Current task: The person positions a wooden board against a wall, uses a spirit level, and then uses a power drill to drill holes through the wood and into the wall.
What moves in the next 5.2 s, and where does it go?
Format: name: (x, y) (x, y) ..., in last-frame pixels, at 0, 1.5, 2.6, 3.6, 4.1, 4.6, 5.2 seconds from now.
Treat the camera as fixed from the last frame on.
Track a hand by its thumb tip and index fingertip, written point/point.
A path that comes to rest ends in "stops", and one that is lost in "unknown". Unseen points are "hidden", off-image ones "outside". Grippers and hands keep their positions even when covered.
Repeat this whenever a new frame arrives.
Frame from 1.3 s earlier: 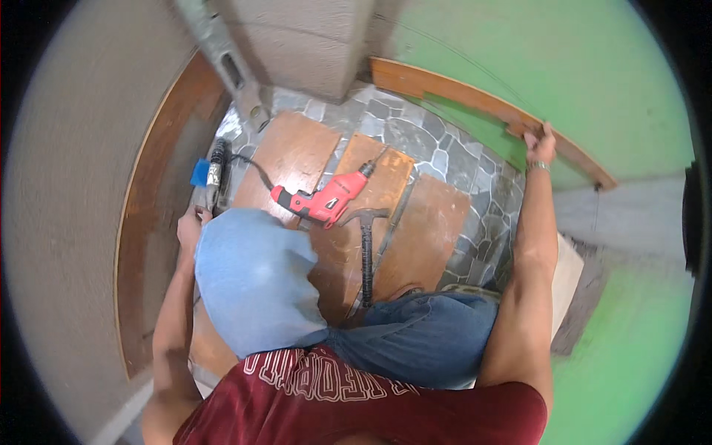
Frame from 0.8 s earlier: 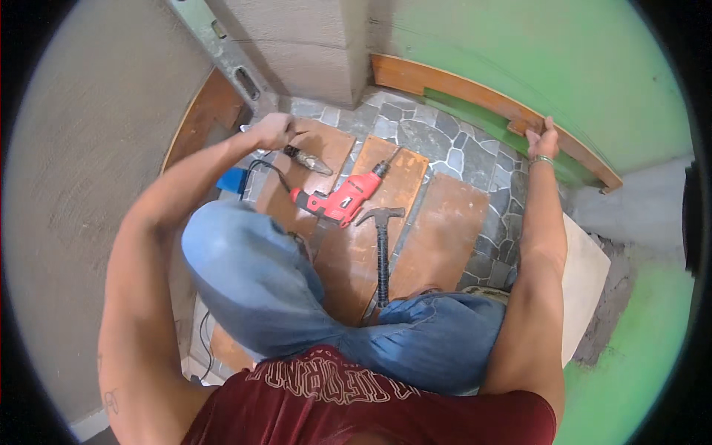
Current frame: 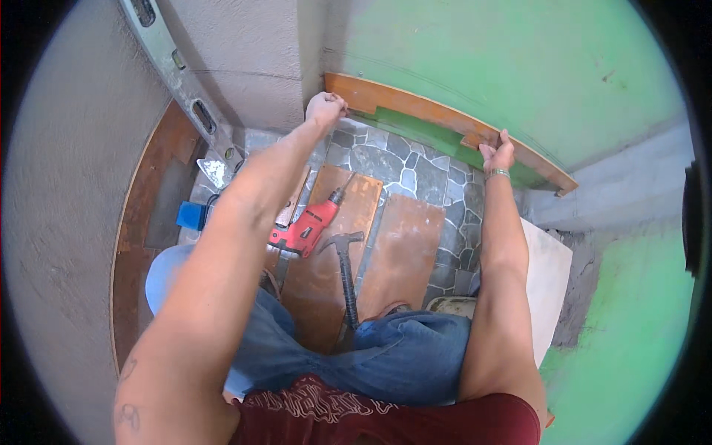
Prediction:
black-handled claw hammer: (346, 271) (346, 271) (346, 271) (346, 271) (346, 271) (378, 254) (437, 219)
long notched wooden board: (458, 122) (456, 110) (456, 110) (474, 118) (491, 138) (450, 98) (450, 102)
small metal nail: (347, 108) (352, 79) (358, 80) hidden hidden (346, 78) (346, 78)
left hand: (341, 101)/(338, 103) (352, 83)/(348, 83) (359, 89)/(358, 92) (432, 75)/(418, 85) (447, 93)/(423, 98) (445, 82)/(409, 101) (445, 88)/(410, 103)
right hand: (499, 126)/(494, 135) (506, 123)/(501, 132) (505, 120)/(497, 129) (502, 121)/(503, 130) (463, 175)/(466, 184) (360, 296)/(368, 292) (459, 255)/(475, 248)

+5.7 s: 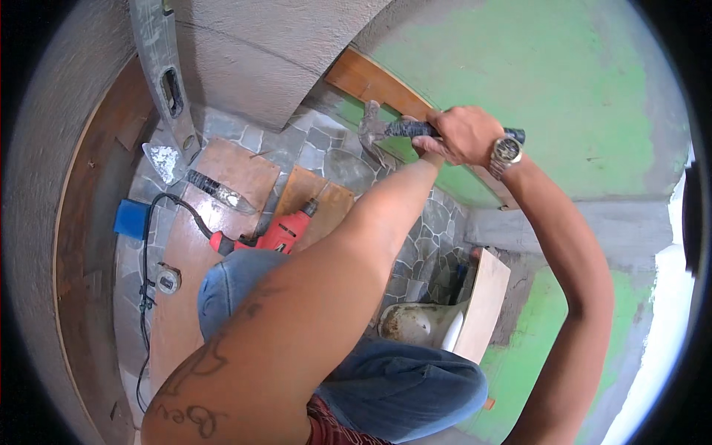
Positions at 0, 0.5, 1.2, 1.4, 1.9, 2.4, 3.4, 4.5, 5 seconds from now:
black-handled claw hammer: (409, 129) (391, 120) (387, 131) (390, 111) (383, 130) (391, 101) (389, 114) (384, 122) (401, 102)
right hand: (419, 141)/(439, 129) (398, 123)/(423, 112) (392, 136)/(419, 119) (391, 121)/(420, 112) (388, 141)/(414, 124) (396, 116)/(427, 108) (397, 126)/(426, 111) (394, 122)/(424, 109) (398, 115)/(432, 105)

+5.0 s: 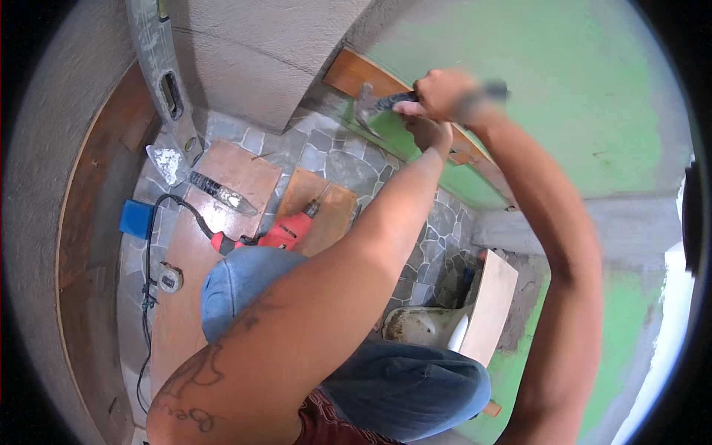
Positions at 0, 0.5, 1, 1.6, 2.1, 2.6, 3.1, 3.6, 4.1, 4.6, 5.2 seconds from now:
red corded power drill: (285, 233) (285, 233) (285, 233) (285, 233) (285, 233) (285, 233) (285, 233) (285, 233) (285, 233) (296, 239) (519, 230)
black-handled claw hammer: (397, 100) (509, 173) (383, 253) (372, 273) (374, 262) stops
pale plywood sheet: (489, 306) (489, 306) (489, 306) (489, 306) (461, 330) (451, 352) (468, 341) (495, 352) (490, 346) stops
long notched wooden board: hidden (448, 124) (449, 134) (459, 146) stops
right hand: (396, 114)/(431, 103) (493, 175)/(483, 188) (377, 238)/(387, 237) (375, 240)/(378, 239) (482, 355)/(481, 363) (472, 387)/(467, 392) (492, 358)/(494, 358) (468, 335)/(480, 324) (575, 374)/(574, 361) (645, 178)/(632, 170) (644, 246)/(651, 238)

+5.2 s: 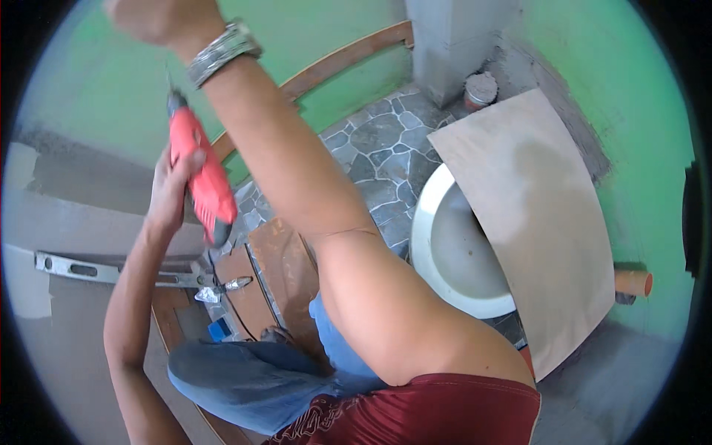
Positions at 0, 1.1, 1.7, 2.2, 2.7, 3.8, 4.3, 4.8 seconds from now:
red corded power drill: (204, 178) (364, 107) hidden hidden (252, 70) (374, 62) (405, 69) (449, 65)
long notched wooden board: (291, 89) (291, 89) (291, 89) (291, 89) (291, 89) (291, 89) (291, 89) (279, 104)
black extension socket with cord: hidden hidden outside outside (215, 393) hidden hidden hidden
left hand: (197, 158)/(198, 140) (309, 127)/(321, 131) (341, 425)/(335, 414) outside (148, 371)/(152, 376) (307, 45)/(331, 57) (418, 52)/(427, 62) (354, 48)/(359, 62)

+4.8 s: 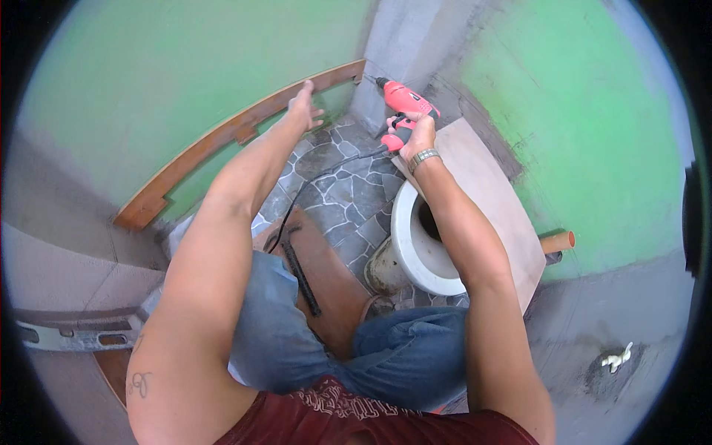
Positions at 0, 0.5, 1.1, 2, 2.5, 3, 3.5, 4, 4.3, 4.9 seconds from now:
left hand: (310, 80)/(306, 94) (291, 81)/(294, 93) (290, 80)/(295, 94) (320, 72)/(320, 86) (316, 73)/(312, 91) (316, 73)/(312, 91) (319, 71)/(314, 89) (322, 69)/(320, 86) (322, 69)/(318, 87) (316, 72)/(311, 89)

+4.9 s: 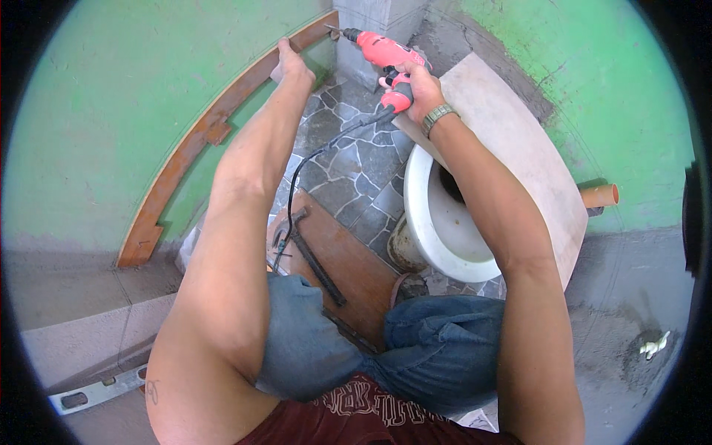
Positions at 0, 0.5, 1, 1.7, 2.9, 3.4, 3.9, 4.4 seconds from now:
long notched wooden board: (200, 131) (208, 131) (210, 129) (218, 116) (203, 134) stops
right hand: (401, 68)/(397, 66) (404, 70)/(400, 68) (405, 68)/(399, 66) (399, 64)/(396, 62) (406, 62)/(395, 63) (400, 64)/(393, 64) (393, 68)/(390, 68) (385, 68)/(384, 66)

